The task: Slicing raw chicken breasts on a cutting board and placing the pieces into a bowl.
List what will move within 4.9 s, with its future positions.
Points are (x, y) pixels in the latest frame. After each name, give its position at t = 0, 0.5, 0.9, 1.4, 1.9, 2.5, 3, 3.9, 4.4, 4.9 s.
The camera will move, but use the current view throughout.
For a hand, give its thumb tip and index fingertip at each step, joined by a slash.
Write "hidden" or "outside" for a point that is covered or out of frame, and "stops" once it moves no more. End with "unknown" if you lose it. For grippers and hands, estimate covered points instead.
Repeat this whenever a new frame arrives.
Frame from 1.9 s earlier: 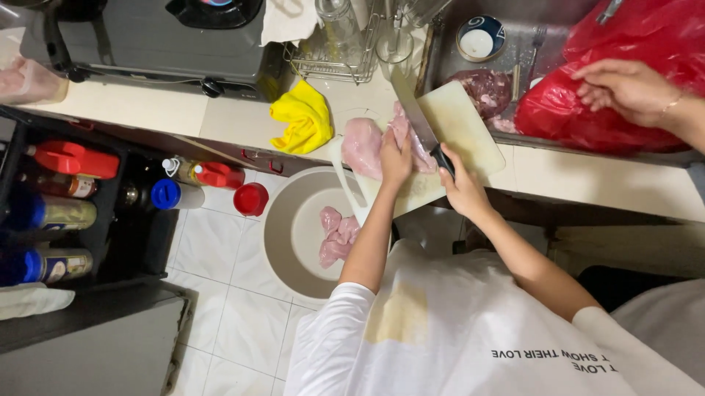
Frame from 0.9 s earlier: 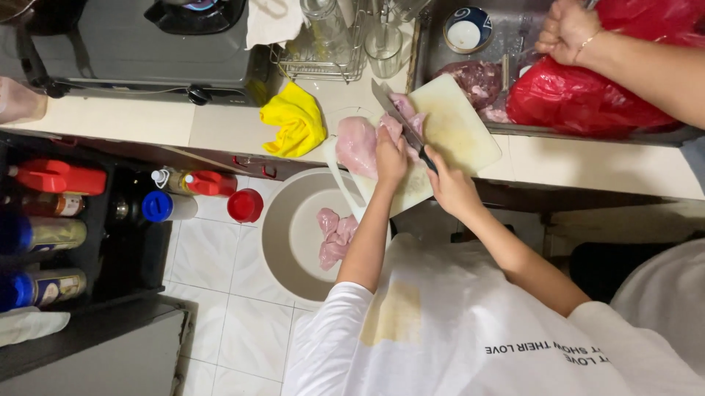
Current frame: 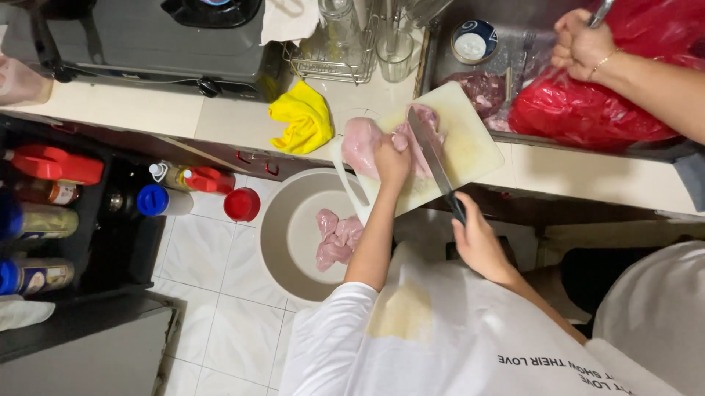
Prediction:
large kitchen knife with black handle: (436, 166) (417, 141) (452, 207) (483, 180) (508, 157) (503, 141) (483, 152) (464, 157) (454, 153) (446, 157)
raw chicken breast: (424, 136) (422, 133) (423, 137) (427, 138) (443, 136) (462, 140) (447, 141) (436, 144) (435, 144) (435, 136)
left hand: (404, 144)/(394, 139) (398, 146)/(395, 140) (393, 144)/(388, 138) (364, 168)/(339, 163) (454, 123)/(432, 121) (460, 126)/(434, 125) (454, 147)/(456, 119) (446, 139)/(441, 111) (445, 136)/(437, 110) (446, 134)/(436, 108)
right hand: (455, 219)/(458, 190) (432, 191)/(432, 164) (479, 265)/(480, 233) (514, 236)/(512, 205) (533, 215)/(538, 189) (523, 195)/(524, 176) (513, 199)/(511, 184) (487, 200)/(489, 183) (476, 187)/(478, 172) (471, 189)/(471, 173)

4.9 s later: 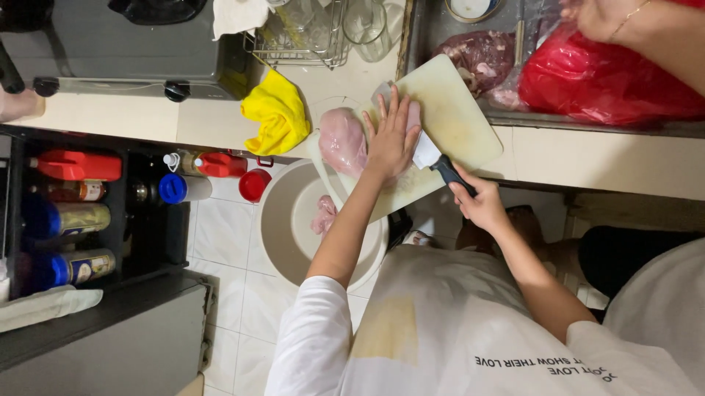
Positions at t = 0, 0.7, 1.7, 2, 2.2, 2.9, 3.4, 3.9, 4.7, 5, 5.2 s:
large kitchen knife with black handle: (425, 151) (417, 170) (443, 239) (483, 199) (455, 188) (408, 173) (429, 218) (451, 210) (498, 109) (463, 112) (480, 114)
raw chicken breast: (407, 130) (409, 130) (402, 137) (396, 133) (400, 126) (376, 154) (377, 155) (386, 111) hidden hidden hidden
left hand: (420, 126)/(408, 95) (415, 123)/(409, 93) (412, 120)/(393, 97) (396, 145)/(375, 132) (394, 139)/(383, 133) (365, 155)/(357, 150) (368, 144)/(358, 140) (368, 94)/(360, 92) (321, 190)/(293, 185) (352, 140)/(319, 140) (362, 147)/(329, 138)
right hand: (455, 186)/(455, 167) (452, 204)/(449, 182) (488, 287)/(485, 261) (517, 256)/(521, 233) (483, 241)/(486, 219) (435, 224)/(435, 191) (459, 270)/(454, 240) (494, 262)/(487, 231) (539, 174)/(544, 133) (514, 169)/(513, 124) (530, 172)/(529, 131)

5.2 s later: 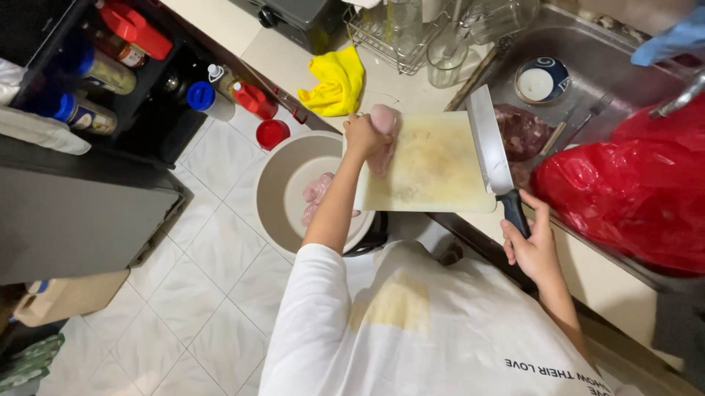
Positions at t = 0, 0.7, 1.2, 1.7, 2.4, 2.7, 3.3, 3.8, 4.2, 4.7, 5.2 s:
large kitchen knife with black handle: (495, 162) (517, 174) (485, 163) (449, 161) (464, 158) (468, 155) (463, 152) (440, 162) (417, 144) (422, 159) (461, 197)
plump raw chicken breast: (381, 136) (445, 135) (440, 136) (438, 136) (433, 138) (435, 138) (432, 139) (439, 136) (437, 136) stops
left hand: (392, 142)/(370, 122) (425, 118)/(427, 96) (424, 115)/(416, 123) (404, 142)/(402, 140) (422, 123)/(416, 111) (424, 126)/(419, 116) (403, 119)/(404, 120) (392, 120)/(392, 120) (387, 121)/(388, 121) (379, 125)/(382, 127) (369, 134)/(371, 134)
right hand: (506, 223)/(522, 193) (524, 232)/(540, 206) (500, 220)/(511, 190) (472, 211)/(474, 179) (480, 208)/(489, 181) (485, 206)/(492, 180) (483, 203)/(488, 175) (466, 213)/(465, 185) (444, 192)/(437, 166) (450, 209)/(445, 183) (488, 252)/(487, 219)

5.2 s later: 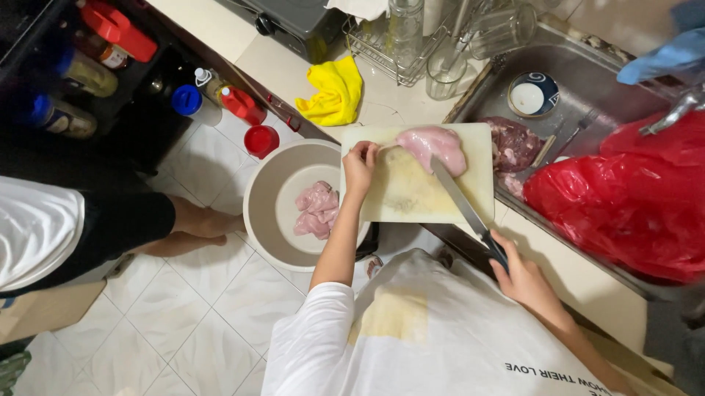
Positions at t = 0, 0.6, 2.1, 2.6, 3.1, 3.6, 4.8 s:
large kitchen knife with black handle: (467, 212) (413, 171) (464, 234) (533, 206) (504, 210) (489, 199) (441, 207)
plump raw chicken breast: (434, 148) (435, 153) (434, 145) (442, 152) (439, 106) (441, 153) (432, 158)
left hand: (373, 146)/(374, 146) (383, 171)/(385, 171) (525, 171)/(519, 163) (447, 172)/(470, 152) (442, 98)/(416, 91) (441, 161)/(425, 146) (417, 163)/(413, 159)
right hand: (495, 267)/(493, 234) (439, 220)/(435, 193) (477, 281)/(481, 249) (532, 267)/(552, 239) (509, 269)/(527, 240) (495, 256)/(508, 229) (458, 266)/(462, 237)

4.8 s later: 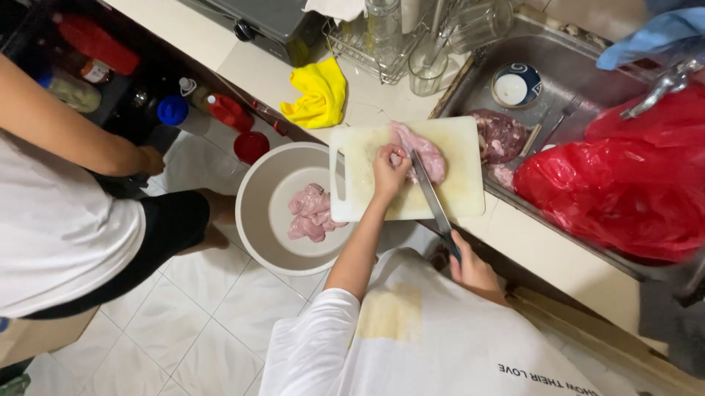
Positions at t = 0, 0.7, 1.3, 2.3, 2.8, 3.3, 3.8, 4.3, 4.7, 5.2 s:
large kitchen knife with black handle: (433, 201) (421, 184) (402, 161) (423, 193) (509, 195) (526, 210) (498, 182) (497, 182) (492, 177) (470, 185)
plump raw chicken breast: (421, 153) (418, 156) (410, 153) (422, 157) (428, 157) (418, 160) (422, 168) (440, 172) (433, 170) (431, 168)
left hand: (406, 159)/(403, 155) (398, 164)/(381, 151) (393, 164)/(375, 152) (308, 213)/(295, 200) (433, 177)/(458, 161) (433, 161)/(441, 142) (460, 172)/(456, 149) (453, 173)/(461, 153) (457, 166)/(454, 137) (449, 165)/(447, 136)
right hand: (453, 259)/(455, 230) (440, 238)/(443, 213) (423, 214)/(420, 187) (442, 238)/(445, 210) (510, 258)/(531, 235) (525, 274)/(538, 257) (516, 238)/(521, 220) (522, 230)/(522, 217) (513, 227)/(510, 209) (487, 234)/(490, 217)

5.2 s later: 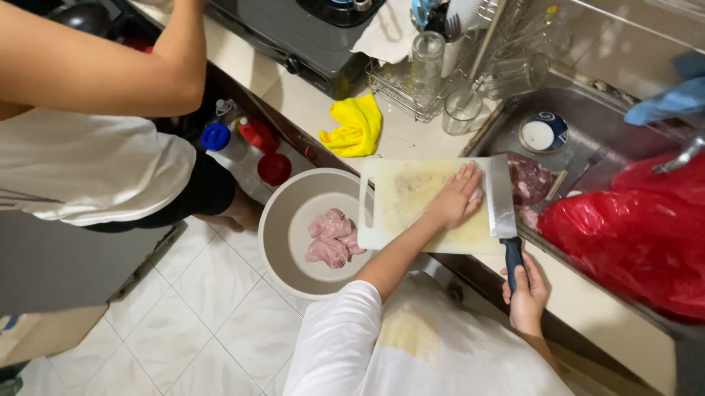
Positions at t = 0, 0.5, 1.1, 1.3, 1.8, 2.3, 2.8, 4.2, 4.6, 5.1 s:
large kitchen knife with black handle: (502, 219) (503, 215) (498, 192) (495, 208) (485, 220) (476, 213) (472, 212) (436, 247) (451, 289) (535, 245)
plump raw chicken breast: (465, 199) (475, 196) (478, 196) (475, 194) (474, 192) (470, 196) (469, 199) (452, 194) (454, 203) (438, 207)
left hand: (481, 197)/(480, 170) (485, 199)/(488, 168) (485, 198)/(489, 169) (483, 196)/(487, 168) (483, 194)/(487, 167) (483, 194)/(485, 165) (481, 192)/(485, 164) (475, 192)/(479, 166) (476, 207)/(464, 169) (419, 182)/(420, 182)
right hand: (518, 268)/(521, 252) (511, 269)/(518, 254) (506, 241)/(511, 227) (503, 261)/(509, 246) (494, 266)/(500, 249) (483, 254)/(490, 236) (485, 249)/(487, 233) (448, 297)/(455, 276) (467, 343)/(472, 320) (547, 306)/(555, 286)

